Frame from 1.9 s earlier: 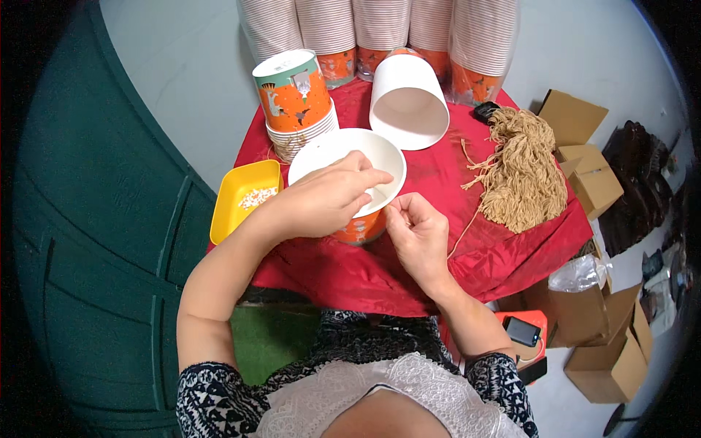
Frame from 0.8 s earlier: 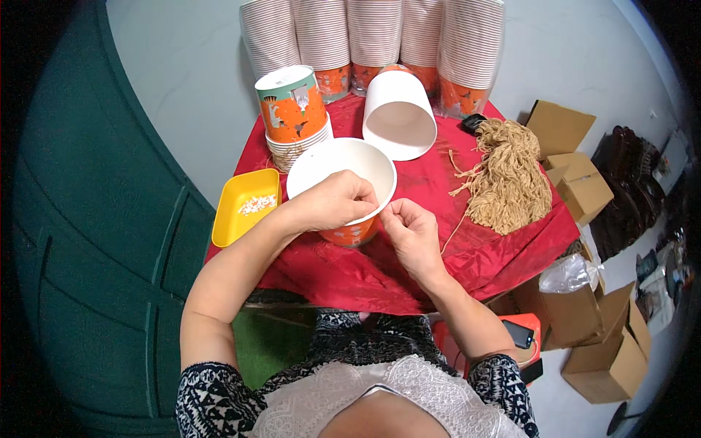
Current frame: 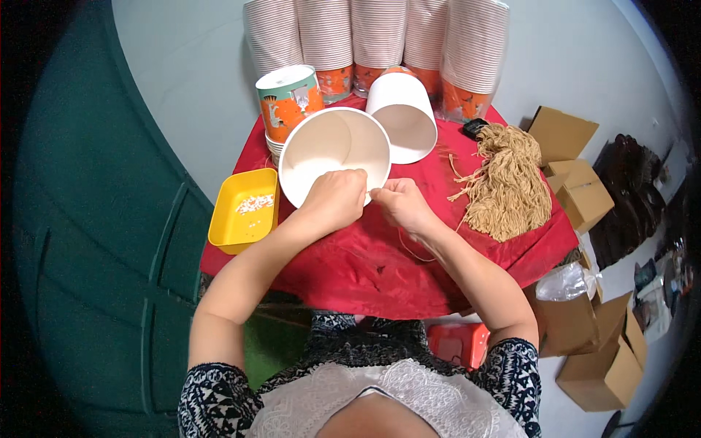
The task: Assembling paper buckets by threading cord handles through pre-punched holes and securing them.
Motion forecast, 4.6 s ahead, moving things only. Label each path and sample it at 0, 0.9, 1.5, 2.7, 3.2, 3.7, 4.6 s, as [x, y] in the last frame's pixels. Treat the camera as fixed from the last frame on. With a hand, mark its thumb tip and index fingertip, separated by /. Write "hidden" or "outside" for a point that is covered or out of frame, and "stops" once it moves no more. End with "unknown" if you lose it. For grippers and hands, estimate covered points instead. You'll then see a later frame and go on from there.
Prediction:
orange printed paper bucket: [334, 160] [337, 178] [348, 176] stops
tan cord: [422, 260] [456, 235] [435, 257] [405, 250] [402, 248] stops
left hand: [362, 190]/[356, 192] [369, 203]/[365, 206] [373, 203]/[372, 208] stops
right hand: [373, 194]/[371, 205] [380, 200]/[383, 206] [383, 207]/[384, 212] [392, 196]/[387, 192] [381, 206]/[385, 203] [383, 204]/[379, 196] [379, 207]/[383, 206]

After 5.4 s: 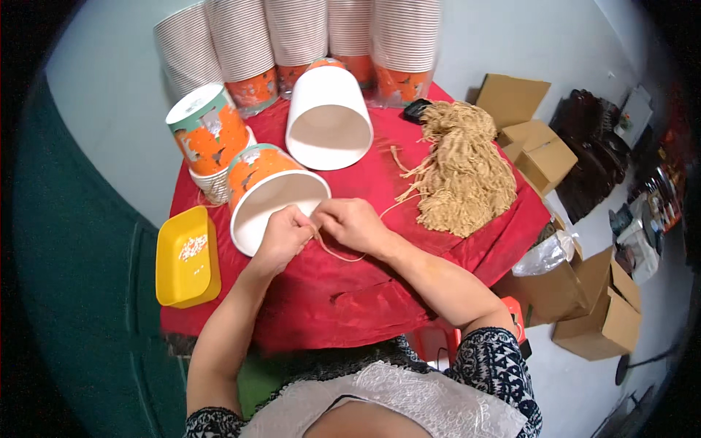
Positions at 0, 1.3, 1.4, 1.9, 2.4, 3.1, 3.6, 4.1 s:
tan cord: [350, 260] [357, 258] [356, 258] [356, 258] [359, 253] [387, 210] stops
right hand: [319, 218]/[320, 218] [325, 213]/[317, 205] [324, 214]/[316, 205] [322, 222]/[318, 219] [329, 232]/[328, 230] [334, 233]/[334, 229] [328, 229]/[328, 227] [327, 223]/[330, 230]

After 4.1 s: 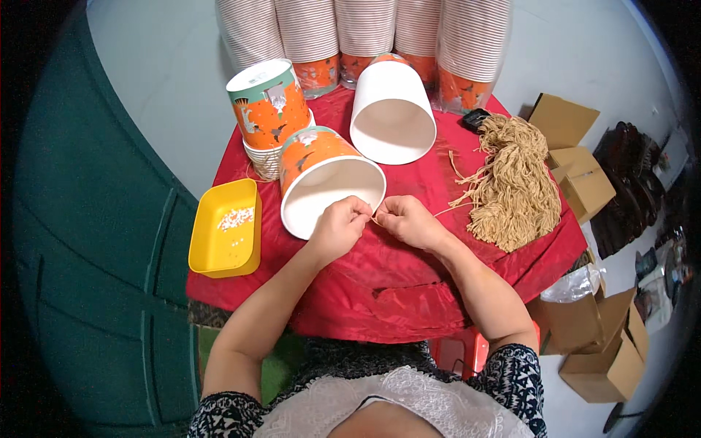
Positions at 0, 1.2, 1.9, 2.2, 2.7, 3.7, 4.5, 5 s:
right hand: [377, 216]/[379, 224] [382, 219]/[384, 215] [382, 209]/[386, 206] [382, 211]/[385, 207] [381, 212]/[384, 204] [371, 212]/[371, 209] [369, 213]/[373, 209] [367, 219]/[372, 218]

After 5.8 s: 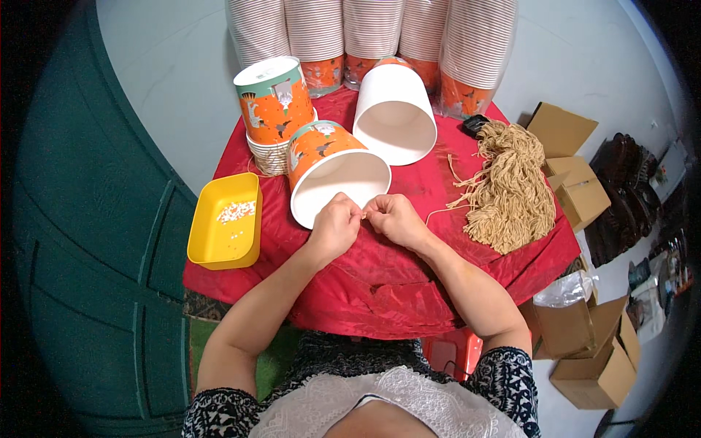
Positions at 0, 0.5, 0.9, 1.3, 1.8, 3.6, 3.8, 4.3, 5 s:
orange printed paper bucket: [335, 174] [335, 173] [331, 175] [328, 176] [328, 175] [343, 199] [352, 199] stops
left hand: [356, 214]/[354, 217] [360, 216]/[357, 217] [355, 214]/[352, 217] [350, 214]/[348, 217] [352, 212]/[346, 215] [308, 277]/[448, 277] [325, 372]/[517, 427] unknown
right hand: [369, 212]/[367, 217] [369, 216]/[367, 220] [376, 218]/[375, 218] [378, 223]/[377, 222] [379, 222]/[380, 220] [387, 232]/[382, 233] [395, 234]/[393, 232] stops

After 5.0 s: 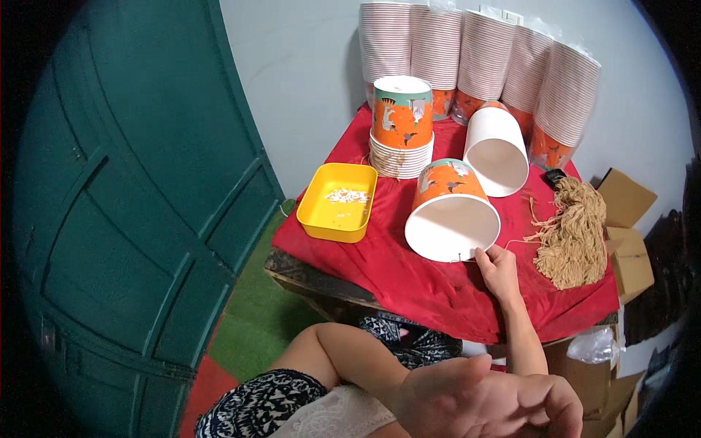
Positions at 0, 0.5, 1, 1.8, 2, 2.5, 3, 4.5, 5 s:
orange printed paper bucket: [451, 211] [448, 216] [456, 262] [447, 212] [442, 215] stops
tan cord: [512, 242] [512, 242] [511, 246] [511, 256] [510, 246] [499, 247] [515, 251] [485, 236] [485, 234]
left hand: [489, 352]/[569, 436] [498, 349]/[532, 340] [404, 275]/[412, 262] [453, 251]/[439, 243] [446, 252]/[433, 244] [453, 286]/[464, 262] [454, 301]/[450, 300] [432, 293]/[424, 296] [414, 265]/[415, 261]
right hand: [478, 250]/[475, 248] [488, 245]/[484, 251] [504, 244]/[505, 258] [530, 311]/[518, 314] [544, 294]/[526, 304] [537, 272]/[526, 283] [506, 287]/[516, 268] [441, 297]/[439, 300] [451, 297]/[450, 297]

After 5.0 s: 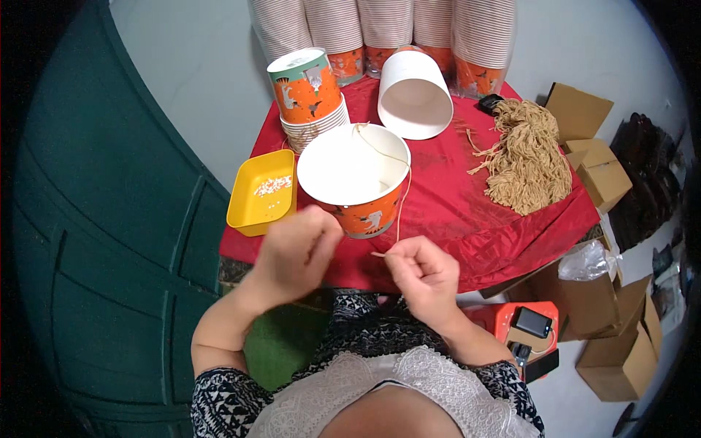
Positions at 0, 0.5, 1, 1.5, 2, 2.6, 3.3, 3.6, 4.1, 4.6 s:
orange printed paper bucket: [355, 178] [347, 183] [344, 191] [346, 190] [346, 191] [339, 191] [339, 190] [346, 131] [365, 137] [360, 156]
tan cord: [409, 182] [433, 158] [395, 182] [395, 175] [388, 154] [381, 151] [381, 155] [378, 114] [386, 132] [381, 170]
left hand: [337, 236]/[334, 232] [327, 217]/[326, 208] [336, 210]/[337, 203] [331, 201]/[330, 198] [331, 204]/[331, 202] [369, 206]/[375, 204] [360, 210]/[358, 212] [358, 181]/[354, 178] [377, 185]/[376, 181] [380, 194]/[376, 195]
right hand: [391, 258]/[390, 259] [521, 198]/[521, 198] [402, 231]/[407, 231] [394, 225]/[400, 224] [392, 220]/[397, 221] [385, 213]/[389, 210] [390, 214]/[395, 205] [388, 182]/[393, 180] [396, 184]/[398, 184] [402, 191]/[404, 185]

